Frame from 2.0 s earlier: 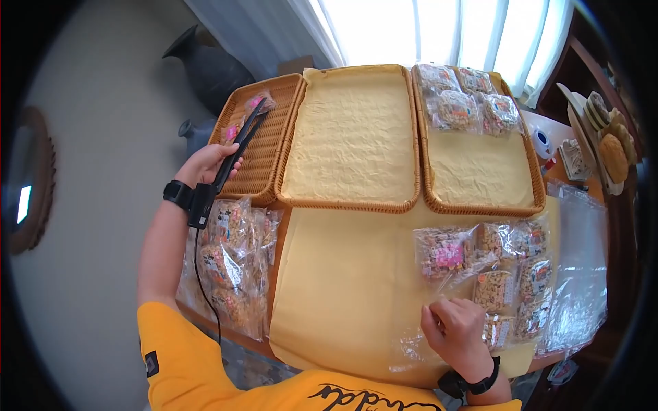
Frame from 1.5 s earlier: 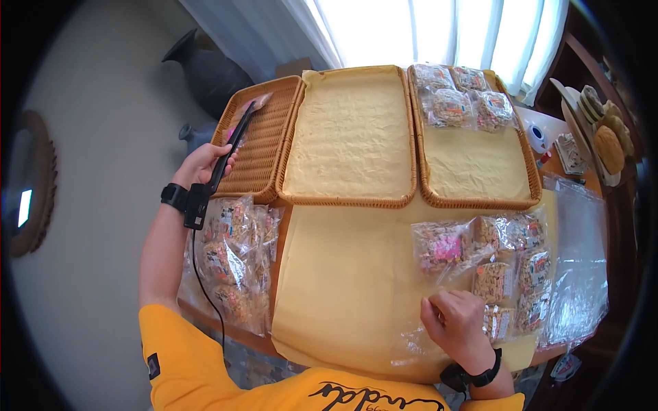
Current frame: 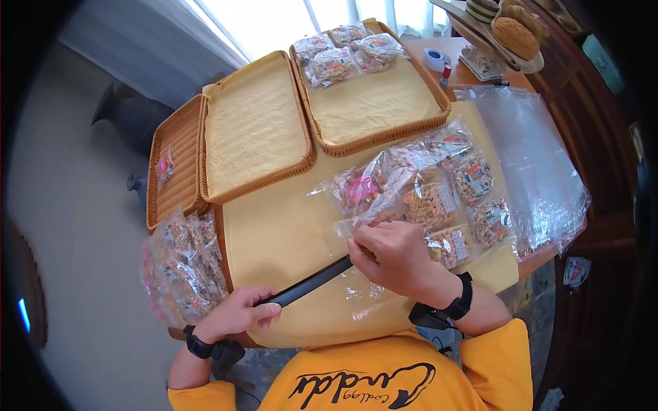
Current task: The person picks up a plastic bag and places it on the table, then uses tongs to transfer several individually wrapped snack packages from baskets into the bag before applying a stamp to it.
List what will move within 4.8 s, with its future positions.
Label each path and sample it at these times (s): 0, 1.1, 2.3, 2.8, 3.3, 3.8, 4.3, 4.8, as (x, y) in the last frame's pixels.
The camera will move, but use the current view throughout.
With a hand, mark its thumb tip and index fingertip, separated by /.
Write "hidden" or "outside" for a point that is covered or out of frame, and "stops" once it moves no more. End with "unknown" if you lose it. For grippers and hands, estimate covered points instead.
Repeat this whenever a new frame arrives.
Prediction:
black tongs: (306, 285) (142, 231) (149, 206) (167, 229) (277, 293) (305, 289) (297, 285) (216, 190)
large clear plastic bag: (416, 211) (403, 217) (395, 214) (402, 221) (406, 220) (415, 215) (412, 213) (409, 217)
pink-label snack packet: (377, 220) (360, 237) stops
pink-label snack packet: (164, 167) (164, 167) (160, 163) (192, 149) (348, 260) (386, 285) stops
left hand: (279, 308)/(282, 310) (135, 272)/(140, 259) (146, 211)/(152, 215) (157, 265)/(166, 267) (244, 327)/(248, 325) (271, 304)/(273, 290) (260, 313)/(263, 304) (208, 232)/(208, 210)

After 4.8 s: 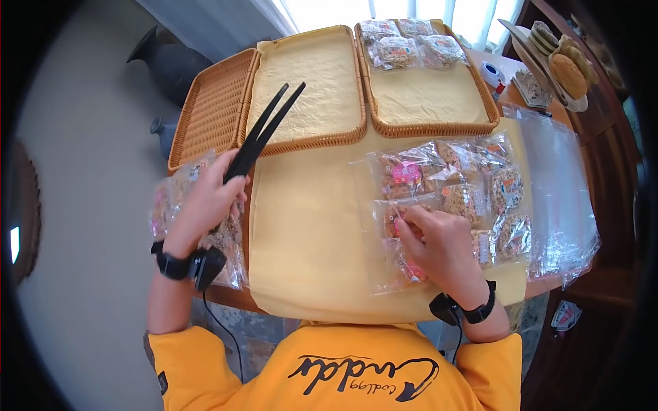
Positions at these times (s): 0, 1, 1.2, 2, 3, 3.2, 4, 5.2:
black tongs: (257, 141) (271, 108) stops
large clear plastic bag: (450, 209) (440, 208) (442, 208) (443, 211) (429, 216) (431, 217) (426, 214) (426, 214)
pink-label snack packet: (399, 219) (403, 209) (407, 209) (400, 222) (387, 220) (384, 224) stops
pink-label snack packet: (412, 268) (393, 275) (390, 276) (407, 265) (391, 264) (389, 268) stops
pink-label snack packet: (405, 174) (392, 171) (391, 171) (396, 170) (386, 174) (387, 174) (381, 172) (381, 172)
golden snack packet: (455, 158) (444, 162) (447, 160) (449, 160) (438, 164) stops
golden snack packet: (464, 201) (455, 208) (457, 207) (455, 206) (436, 206) (436, 207) hidden hidden
golden snack packet: (479, 247) (459, 252) (458, 251) (465, 249) (451, 264) (453, 263) (449, 259) (449, 259)
multigrain snack packet with colorful label: (506, 189) (499, 198) (499, 197) (495, 196) (486, 201) stops
multigrain snack packet with colorful label: (493, 152) (490, 157) (491, 157) (491, 154) (481, 164) stops
multigrain snack packet with colorful label: (513, 235) (504, 245) (505, 244) (498, 245) (486, 244) (482, 248) stops
small red and gray stamp: (499, 91) (499, 91) (499, 91) (499, 91) (499, 86) (503, 91) (373, 209) (375, 216)
left hand: (244, 178)/(247, 157) (368, 228)/(368, 236) (367, 229)/(371, 235) (354, 213)/(344, 188) (389, 265)/(369, 193) (389, 263)/(369, 194) (364, 226)/(360, 212) (347, 202)/(354, 210)
right hand: (403, 222)/(411, 226) (375, 228)/(385, 232) (371, 233)/(381, 235) (503, 187)/(515, 167) (491, 88)/(498, 85) (503, 75)/(503, 78) (379, 209)/(375, 201) (379, 219)/(382, 205)

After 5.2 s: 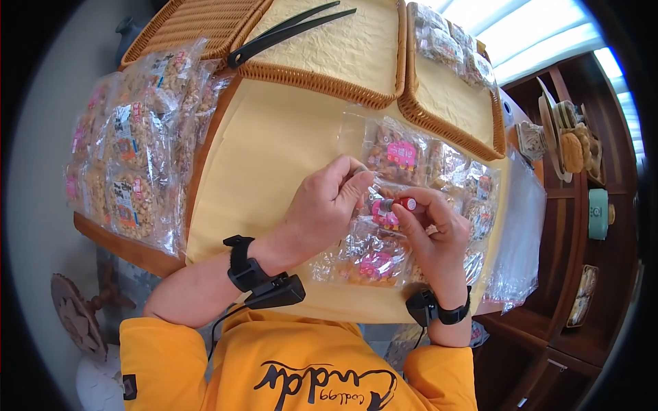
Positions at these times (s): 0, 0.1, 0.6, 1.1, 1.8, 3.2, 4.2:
large clear plastic bag: (413, 211) (413, 211) (413, 211) (413, 211) (413, 211) (416, 206) (392, 218)
pink-label snack packet: (385, 214) (385, 214) (385, 214) (385, 214) (385, 214) (381, 207) (351, 236)
pink-label snack packet: (374, 264) (374, 264) (374, 264) (374, 264) (374, 264) (372, 255) (344, 287)
pink-label snack packet: (397, 155) (397, 155) (397, 155) (397, 155) (397, 155) (395, 151) (357, 163)
golden snack packet: (446, 166) (446, 166) (446, 166) (446, 166) (446, 166) (444, 167) (420, 179)
golden snack packet: hidden hidden hidden hidden (449, 216) (439, 216) (418, 235)
golden snack packet: (420, 263) (420, 263) (420, 263) (420, 263) (420, 263) (423, 253) (404, 278)
multigrain snack packet with colorful label: (478, 219) (478, 219) (478, 219) (478, 219) (478, 219) (472, 223) (469, 231)
multigrain snack packet with colorful label: (473, 263) (473, 263) (473, 263) (473, 263) (473, 263) (462, 268) (456, 280)
small red and gray stamp: (403, 204) (402, 207) (436, 201) (418, 210) (528, 151) (513, 131) (513, 131)
left hand: (366, 175)/(365, 187) (368, 175)/(365, 187) (383, 208)/(388, 185) (388, 221)/(394, 199) (357, 156)/(357, 144) (337, 172)/(323, 170) (311, 218)/(308, 201)
right hand: (398, 208)/(407, 193) (394, 211)/(404, 196) (439, 208)/(444, 189) (417, 216)/(422, 199) (530, 150)/(529, 149) (493, 221)/(482, 241) (477, 233)/(467, 229)

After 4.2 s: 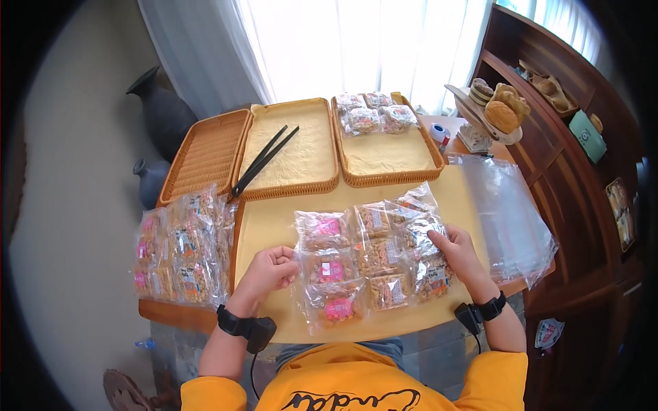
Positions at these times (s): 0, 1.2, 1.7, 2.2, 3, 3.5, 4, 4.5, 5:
black tongs: (263, 159) (266, 153) (308, 213) (288, 272) (297, 272) (202, 196) (165, 179) (290, 234) (322, 232)
large clear plastic bag: (370, 257) (411, 236) stops
pink-label snack packet: (329, 270) (363, 239) (363, 239) (363, 239) (351, 254) (238, 139) (205, 177) stops
pink-label snack packet: (337, 306) (380, 279) stops
pink-label snack packet: (324, 228) (367, 206) (367, 206) (367, 206) (367, 206) (367, 206) (367, 206) (367, 206) (372, 215)
golden snack packet: (370, 220) (409, 199) stops
golden snack packet: (377, 255) (418, 228) stops
golden snack packet: (388, 291) hidden (432, 256) stops
multigrain snack packet with colorful label: (424, 235) (454, 219) stops
multigrain snack packet with colorful label: (415, 203) (441, 191) stops
multigrain snack packet with colorful label: (432, 275) (465, 255) stops
left hand: (300, 266)/(298, 259) (260, 167)/(250, 161) (282, 237)/(283, 236) (258, 287)/(257, 277) (268, 283)/(265, 287) (193, 212)/(201, 219) (151, 202)/(151, 197) (265, 239)/(269, 242) (312, 236)/(310, 242)
right hand: (431, 234)/(428, 236) (382, 250)/(374, 232) (346, 253)/(359, 251) (355, 241)/(363, 242) (359, 240)/(371, 243) (359, 241)/(373, 245) (360, 243)/(375, 249) (361, 237)/(379, 246) (359, 246)/(371, 249)

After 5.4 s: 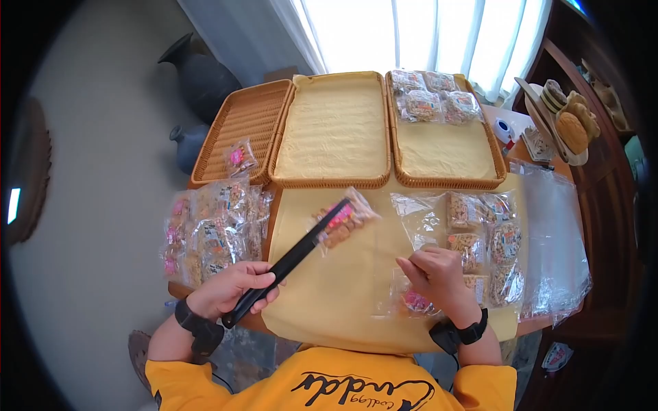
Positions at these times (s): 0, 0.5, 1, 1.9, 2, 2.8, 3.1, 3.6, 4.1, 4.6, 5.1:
black tongs: (288, 261) (280, 232) (327, 291) (274, 245) (228, 213) (380, 245) (408, 227) (333, 271) (289, 207) (343, 276) (391, 265)
large clear plastic bag: (452, 254) (449, 253) (458, 252) (449, 253) (449, 253) (461, 253) (462, 253) (462, 254) (457, 257) (467, 256) (468, 251)
pink-label snack packet: (416, 300) (416, 300) (416, 300) (335, 190) (259, 125) (227, 136) stops
pink-label snack packet: (343, 218) (253, 119) stops
golden snack packet: (464, 211) (464, 211) (464, 211) (464, 211) (464, 211) (464, 211) (464, 210) (398, 235) (307, 146) (308, 131) (308, 131)
left hand: (272, 276)/(281, 283) (268, 248)/(286, 253) (298, 302)/(303, 290) (253, 262)/(264, 269) (220, 219)/(237, 224) (361, 259)/(364, 252) (397, 236)/(393, 240) (312, 285)/(315, 291) (283, 218)/(293, 226) (319, 293)/(321, 293) (394, 275)/(387, 275)
right hand: (401, 262)/(420, 271) (405, 259)/(421, 271) (408, 255)/(424, 268) (412, 253)/(430, 269) (412, 253)/(430, 269) (408, 260)/(426, 274) unknown

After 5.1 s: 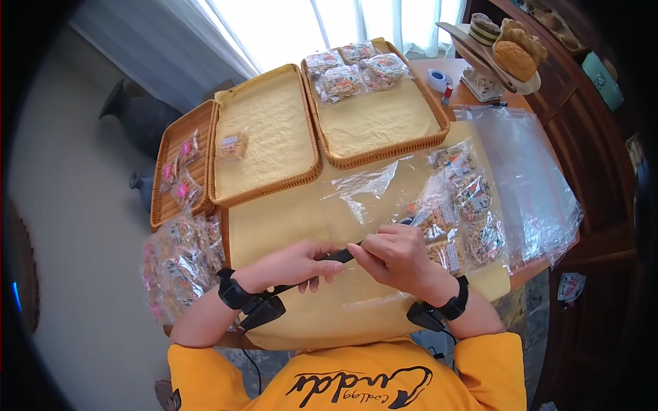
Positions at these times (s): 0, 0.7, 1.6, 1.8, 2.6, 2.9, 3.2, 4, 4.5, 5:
black tongs: (341, 256) (311, 279) (292, 286) (321, 288) (322, 290) (244, 279) (235, 252) (418, 233) (414, 227) (257, 278)
large clear plastic bag: (417, 221) (412, 222) (418, 222) (426, 224) (418, 222) (412, 225) (411, 224) (431, 218) (430, 217) (420, 221)
golden snack packet: (430, 217) (372, 228) (259, 139) stops
golden snack packet: (443, 256) (443, 256) (443, 256) (443, 256) (342, 227) (293, 212) (231, 154) (242, 167) stops
multigrain snack packet with colorful label: (473, 196) (473, 196) (473, 196) (473, 196) (473, 196) (473, 196) (473, 196) (473, 196) (462, 200) (317, 235)
left hand: (345, 266)/(343, 266) (295, 295)/(298, 301) (264, 313)/(272, 306) (284, 313)/(289, 305) (304, 306)/(306, 311) (228, 300)/(239, 302) (225, 266)/(242, 268) (356, 265)/(360, 264) (384, 247)/(389, 240) (229, 303)/(232, 306)

